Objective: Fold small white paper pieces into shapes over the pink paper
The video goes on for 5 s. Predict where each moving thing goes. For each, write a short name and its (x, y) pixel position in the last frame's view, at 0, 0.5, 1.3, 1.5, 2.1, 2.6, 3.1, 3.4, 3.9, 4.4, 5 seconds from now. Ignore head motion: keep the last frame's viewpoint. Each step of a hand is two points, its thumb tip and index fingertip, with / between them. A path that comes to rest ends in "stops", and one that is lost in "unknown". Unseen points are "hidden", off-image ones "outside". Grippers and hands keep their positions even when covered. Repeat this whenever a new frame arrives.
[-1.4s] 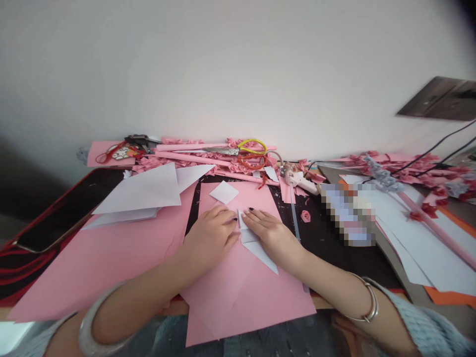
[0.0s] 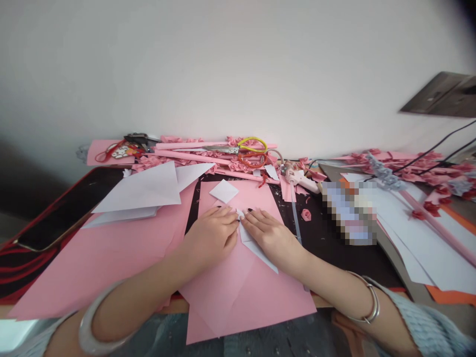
right hand: (252, 230)/(240, 220) (252, 229)/(241, 220) (252, 227)/(242, 222) (252, 228)/(242, 222) (252, 229)/(242, 222) (252, 229)/(243, 222) (253, 230)/(243, 222) (261, 239)/(244, 218) (271, 244)/(253, 219) (258, 229)/(242, 208) (259, 208)/(252, 200)

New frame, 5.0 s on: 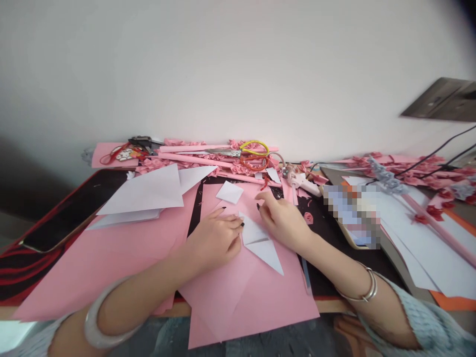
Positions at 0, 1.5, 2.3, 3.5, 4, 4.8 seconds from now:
white folded paper with pointed ends: (257, 241) (250, 223) (252, 222) (252, 234) (251, 237) (251, 241)
left hand: (240, 235)/(246, 234) (246, 219)/(245, 197) (248, 226)/(251, 205) (247, 222)/(243, 236) (247, 224)/(243, 237) (249, 226)/(245, 239)
right hand: (261, 211)/(254, 203) (257, 217)/(252, 206) (260, 216)/(254, 205) (255, 224)/(252, 221) (255, 223)/(254, 224) (259, 226)/(258, 227)

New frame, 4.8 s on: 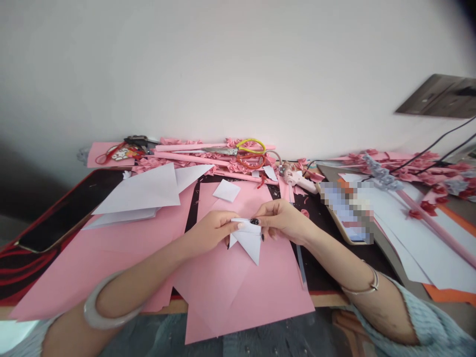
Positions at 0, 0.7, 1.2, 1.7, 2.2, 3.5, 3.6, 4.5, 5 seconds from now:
white folded paper with pointed ends: (247, 237) (248, 232) (252, 233) (254, 234) (252, 236) (248, 244) (248, 243) (249, 240) (252, 229)
left hand: (244, 223)/(240, 235) (242, 220)/(241, 231) (244, 222)/(243, 236) (244, 225)/(241, 234) (245, 226)/(244, 235) (241, 227)/(244, 238) (240, 225)/(244, 237) (240, 220)/(238, 233) (234, 211)/(237, 210)
right hand: (254, 222)/(254, 224) (252, 221)/(252, 221) (252, 220)/(252, 222) (250, 220)/(255, 224) (250, 223)/(254, 226) (249, 227)/(252, 232) (251, 225)/(253, 230) (253, 222)/(247, 228) (262, 214)/(258, 220)

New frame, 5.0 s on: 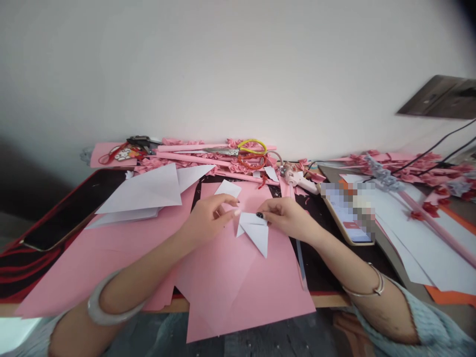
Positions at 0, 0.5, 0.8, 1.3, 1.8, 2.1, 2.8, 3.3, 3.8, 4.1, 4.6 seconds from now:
white folded paper with pointed ends: (254, 229) (240, 224) (252, 230) (256, 224) (249, 219) (247, 220) (247, 205) (246, 209) (246, 213) (249, 214) (248, 228)
left hand: (236, 211)/(238, 210) (234, 212)/(236, 222) (237, 215)/(242, 222) (243, 234)/(251, 205) (234, 210)/(242, 208) (236, 210)/(242, 207) (241, 217)/(229, 207) (237, 213)/(237, 201) (241, 214)/(241, 206) (236, 207)/(239, 201) (242, 215)/(242, 218)
right hand: (263, 215)/(259, 221) (266, 209)/(261, 214) (257, 217)/(258, 225) (258, 212)/(254, 209) (259, 211)/(248, 205) (259, 217)/(246, 206) (259, 207)/(267, 200) (257, 213)/(251, 198) (253, 218)/(244, 212) (260, 208)/(255, 211) (252, 216)/(256, 225)

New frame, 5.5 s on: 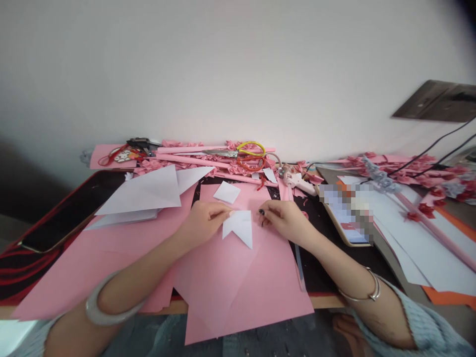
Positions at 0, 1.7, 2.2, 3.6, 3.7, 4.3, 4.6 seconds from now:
white folded paper with pointed ends: (239, 225) (245, 224) (246, 223) (248, 228) (249, 226) stops
right hand: (266, 212)/(259, 219) (255, 215)/(250, 207) (254, 217)/(245, 204) (257, 217)/(251, 223) (259, 215)/(254, 221) (257, 215)/(249, 218) (262, 213)/(253, 218)

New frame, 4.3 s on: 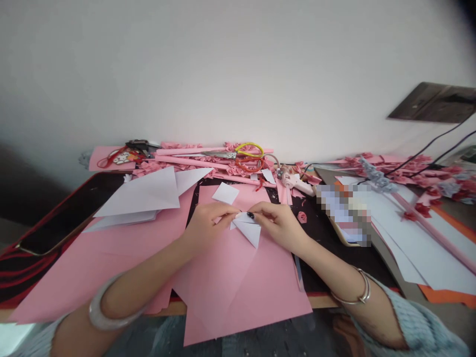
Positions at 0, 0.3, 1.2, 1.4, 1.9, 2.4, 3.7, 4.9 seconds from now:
white folded paper with pointed ends: (247, 225) (245, 224) (248, 203) (248, 207) (243, 210) (244, 215) (255, 218) (246, 232)
left hand: (236, 214)/(242, 217) (234, 213)/(239, 217) (237, 206)/(244, 209) (243, 221)/(245, 205) (236, 215)/(229, 196) (233, 206)/(231, 204) (229, 209)/(234, 211) (237, 219)/(234, 235)
right hand: (255, 216)/(247, 218) (260, 214)/(251, 218) (257, 209)/(254, 217) (260, 206)/(263, 219) (258, 208)/(253, 201) (256, 208)/(258, 217) (260, 207)/(260, 213) (259, 218)/(250, 224)

